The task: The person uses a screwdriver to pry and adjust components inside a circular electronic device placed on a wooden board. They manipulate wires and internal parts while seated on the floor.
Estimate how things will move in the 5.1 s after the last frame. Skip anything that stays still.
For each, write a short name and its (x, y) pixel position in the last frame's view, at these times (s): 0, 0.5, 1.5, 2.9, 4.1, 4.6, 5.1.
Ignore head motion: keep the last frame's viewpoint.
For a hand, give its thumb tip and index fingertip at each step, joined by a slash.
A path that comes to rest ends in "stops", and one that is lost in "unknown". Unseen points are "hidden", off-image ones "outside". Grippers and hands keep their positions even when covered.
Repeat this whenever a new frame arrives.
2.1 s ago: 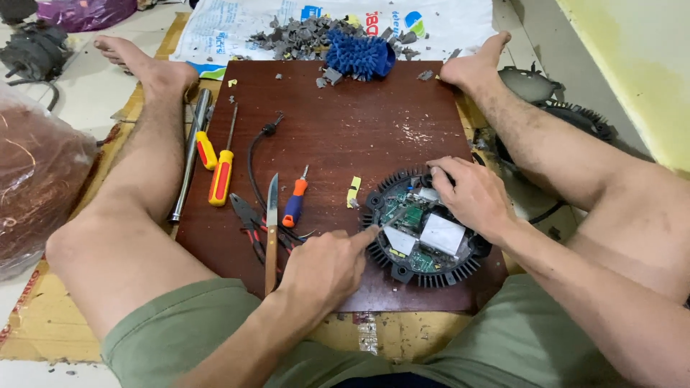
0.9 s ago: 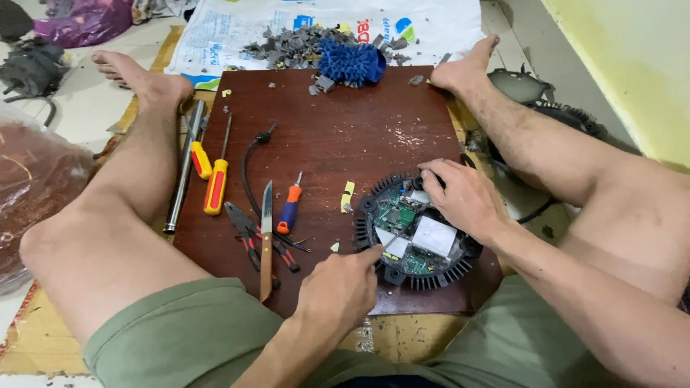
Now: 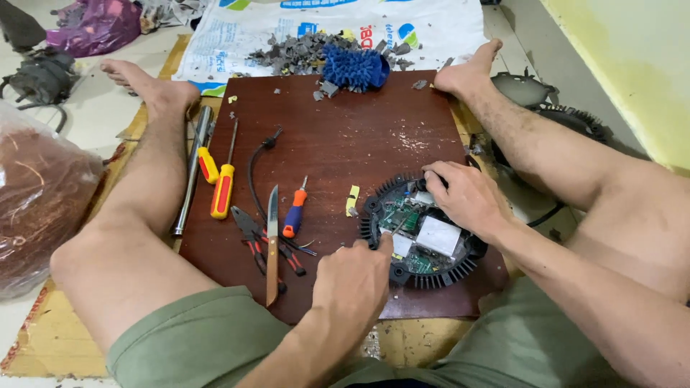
round black finned electronic device: (420, 231) (420, 232) (421, 231) (420, 229) (420, 228) (422, 235) (429, 248)
dark blue-handled screwdriver: (390, 232) (389, 239) (385, 223) (379, 227) (373, 230) (365, 230) (364, 221)
left hand: (373, 270)/(382, 228) (367, 272)/(377, 239) (379, 251)/(385, 244) (354, 250)/(372, 235) (349, 246)/(364, 237) (340, 243)/(358, 237) (333, 225)/(349, 225)
right hand: (433, 178)/(429, 174) (434, 180)/(429, 176) (429, 174)/(425, 178) (422, 180)/(424, 175) (415, 180)/(415, 177) (417, 185)/(413, 179) (412, 199)/(405, 189)

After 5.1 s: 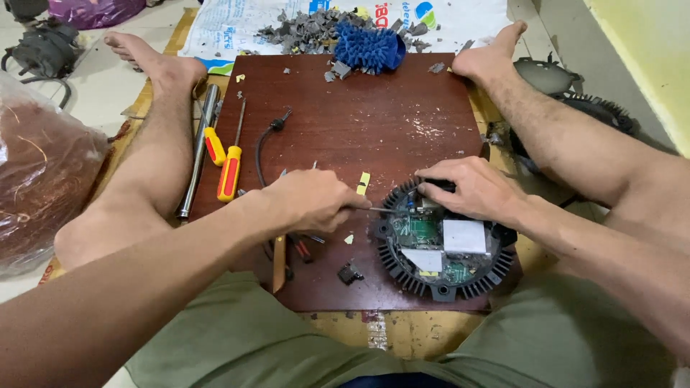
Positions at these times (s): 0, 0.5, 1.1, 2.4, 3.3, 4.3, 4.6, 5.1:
round black finned electronic device: (444, 239) (449, 249) (455, 260) (437, 224) stops
dark blue-handled screwdriver: (376, 209) (368, 228) (383, 246) (381, 242) (386, 234) (386, 242) (393, 231) (391, 227)
left hand: (345, 212)/(361, 212) (349, 227)/(361, 226) (353, 258)/(360, 259) (353, 272)/(361, 237) (371, 242)/(380, 242) (374, 257)/(384, 249) (376, 260)/(385, 255) (375, 262)/(376, 259)
right hand: (426, 187)/(419, 177) (419, 199)/(411, 192) (412, 191)/(426, 147) (452, 174)/(449, 167) (451, 173)/(450, 161) (450, 167)/(448, 155) (450, 168)/(448, 154) (445, 169)/(443, 159)

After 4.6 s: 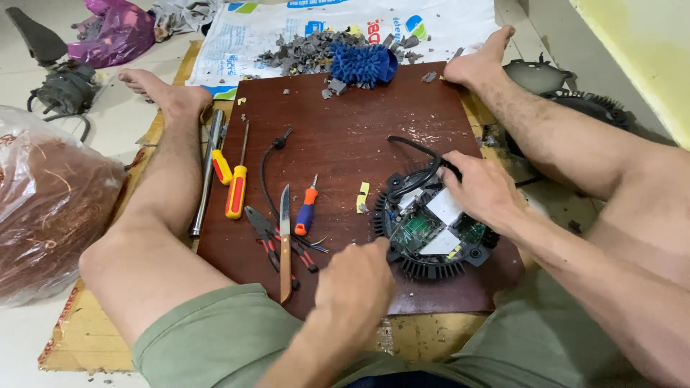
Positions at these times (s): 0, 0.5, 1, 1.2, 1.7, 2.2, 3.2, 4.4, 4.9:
dark blue-handled screwdriver: (391, 237) (389, 233) (388, 228) (388, 231) (387, 237) (387, 220) (386, 222) (373, 232) (372, 225)
left hand: (376, 266)/(386, 261) (375, 268)/(376, 266) (379, 268)/(382, 258) (384, 243)/(378, 259) (365, 258)/(374, 256) (377, 261)/(378, 244) (367, 263)/(375, 232) (343, 271)/(357, 231) (331, 251)/(360, 232)

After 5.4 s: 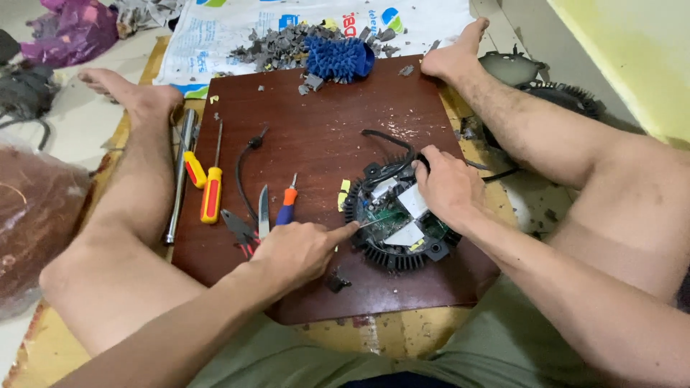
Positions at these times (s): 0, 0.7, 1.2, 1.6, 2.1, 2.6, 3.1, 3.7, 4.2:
round black finned electronic device: (403, 214) (403, 213) (402, 214) (399, 213) (400, 212) (402, 213) (403, 214) (405, 215) (398, 198)
dark blue-handled screwdriver: (367, 223) (353, 222) (347, 215) (343, 216) (341, 220) (345, 216) (343, 210) (343, 233) (286, 223)
left hand: (327, 240)/(352, 228) (316, 247)/(342, 228) (303, 226)/(331, 217) (310, 227)/(331, 219) (302, 238)/(326, 225) (308, 224)/(336, 219) (319, 213)/(332, 213) (327, 230)/(335, 233) (290, 248)/(290, 237)
right hand: (419, 166)/(422, 158) (418, 164)/(423, 157) (418, 163)/(422, 158) (415, 164)/(418, 158) (416, 163)/(420, 157) (417, 166)/(419, 159) (417, 166)/(419, 161) (416, 167)/(419, 161) (438, 171)/(451, 167)

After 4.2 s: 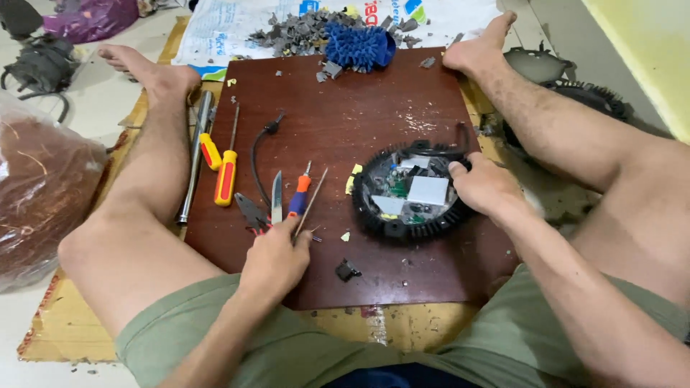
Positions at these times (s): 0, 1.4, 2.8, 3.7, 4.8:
dark blue-handled screwdriver: (305, 211) (348, 196) stops
shorter yellow and red screwdriver: (208, 145) (202, 133) (369, 208) stops
left hand: (306, 236)/(306, 225) (220, 150)/(207, 141) (368, 223)/(369, 216) (372, 227)/(372, 220) (375, 227)/(372, 222)
right hand: (456, 166)/(470, 163) (437, 146)/(428, 141) (417, 146)/(423, 147) stops

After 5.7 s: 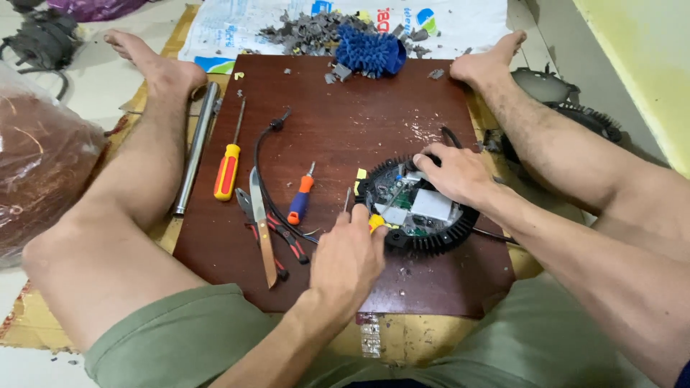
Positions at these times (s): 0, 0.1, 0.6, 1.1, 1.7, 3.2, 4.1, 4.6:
shorter yellow and red screwdriver: (376, 221) (383, 218) (389, 225) (374, 212) (375, 226) (326, 237) stops
longer yellow and red screwdriver: (232, 153) (232, 153) (232, 153) (232, 153) (232, 153) (219, 164) (363, 248) (363, 248)
left hand: (381, 232)/(363, 234) (375, 215)/(371, 235) (389, 261)/(374, 231) (351, 216)/(361, 217) (372, 254)/(356, 224) (221, 182)/(219, 194) (355, 278)/(340, 259) (354, 278)/(337, 256)

